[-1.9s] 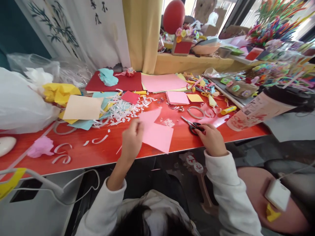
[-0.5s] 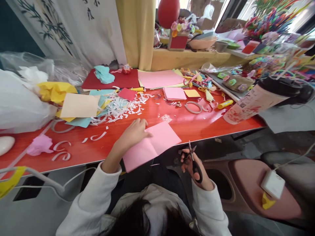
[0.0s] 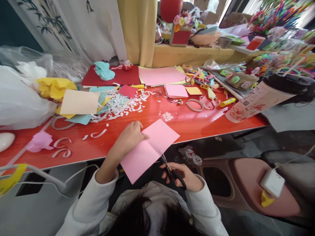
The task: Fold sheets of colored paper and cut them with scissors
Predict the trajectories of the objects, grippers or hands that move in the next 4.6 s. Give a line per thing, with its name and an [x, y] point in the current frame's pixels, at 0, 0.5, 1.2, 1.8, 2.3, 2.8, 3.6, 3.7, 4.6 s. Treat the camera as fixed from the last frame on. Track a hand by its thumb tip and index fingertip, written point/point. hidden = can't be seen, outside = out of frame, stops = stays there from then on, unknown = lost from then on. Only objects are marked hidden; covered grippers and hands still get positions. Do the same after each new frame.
black-handled scissors: [170, 170] [168, 173] [164, 169] [164, 168] [163, 168] [163, 167] [162, 165] [162, 165] [164, 163]
creased pink paper sheet: [150, 149] [151, 144] [152, 143] [151, 144] [152, 144] [151, 143] [151, 148] [151, 148] [155, 154]
left hand: [148, 135]/[143, 131] [149, 128]/[148, 132] [149, 125]/[150, 125] [149, 125]/[150, 125] [148, 125]/[150, 125] [147, 125]/[149, 124] [150, 129]/[152, 129] [151, 130]/[153, 129] [155, 136]/[157, 136]
right hand: [177, 187]/[162, 168] [178, 196]/[157, 167] [167, 187]/[155, 169] [166, 187]/[156, 169] [166, 187]/[155, 170] [161, 178]/[156, 169] [159, 175]/[154, 167] [159, 174]/[154, 167] [158, 171]/[159, 172]

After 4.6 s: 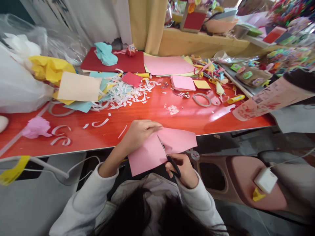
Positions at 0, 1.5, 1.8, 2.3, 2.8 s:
left hand: [162, 129]/[164, 129] [155, 132]/[162, 129] [156, 133]/[163, 129] [154, 134]/[162, 126] [151, 133]/[158, 126]
right hand: [164, 164]/[164, 166] [163, 160]/[163, 153] [163, 160]/[165, 157] [163, 157]/[164, 152] [163, 155]/[161, 157]

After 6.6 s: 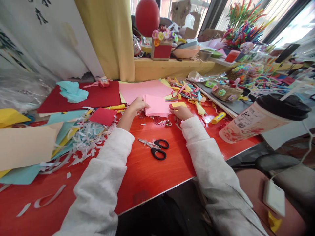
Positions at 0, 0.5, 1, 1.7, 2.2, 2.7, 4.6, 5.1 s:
stack of pink paper squares: [157, 106] [159, 108] [157, 107] [157, 106] [160, 92] [160, 100] hidden [160, 109]
left hand: [152, 108]/[149, 105] [149, 106]/[150, 106] [149, 107]/[149, 107] [150, 108]/[150, 108] [153, 96]/[152, 91] [153, 104]/[152, 92] unknown
right hand: [170, 111]/[169, 111] [169, 108]/[171, 116] [167, 107]/[165, 105] [165, 104]/[165, 106] [166, 99]/[167, 91] [164, 101]/[169, 90] unknown

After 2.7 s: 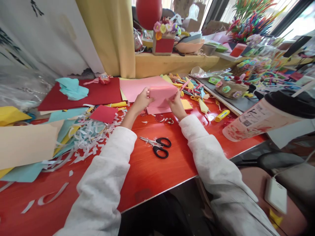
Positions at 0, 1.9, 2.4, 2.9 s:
stack of pink paper squares: [162, 97] hidden [162, 107] [162, 107]
stack of large multicolored paper: [142, 86] [142, 86] [143, 84] [138, 80]

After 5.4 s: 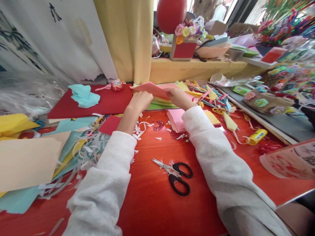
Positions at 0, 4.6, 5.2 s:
right hand: [168, 94]/[161, 93] [176, 88]/[175, 92] [180, 89]/[177, 92]

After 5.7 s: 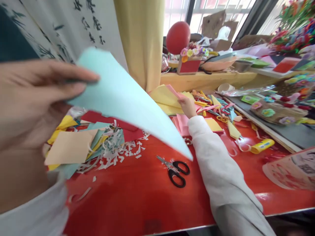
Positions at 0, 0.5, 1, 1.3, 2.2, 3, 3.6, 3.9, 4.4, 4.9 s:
large light blue paper sheets: [137, 133] [115, 171] [121, 170] stops
large dark red sheet: [111, 121] [111, 121] [115, 110] [117, 109] [114, 108] stops
right hand: [180, 101]/[177, 100] [175, 102]/[172, 101] [175, 101]/[171, 99] [177, 99]/[173, 98] [174, 105]/[169, 105] [176, 104]/[173, 105] [174, 107]/[171, 108] stops

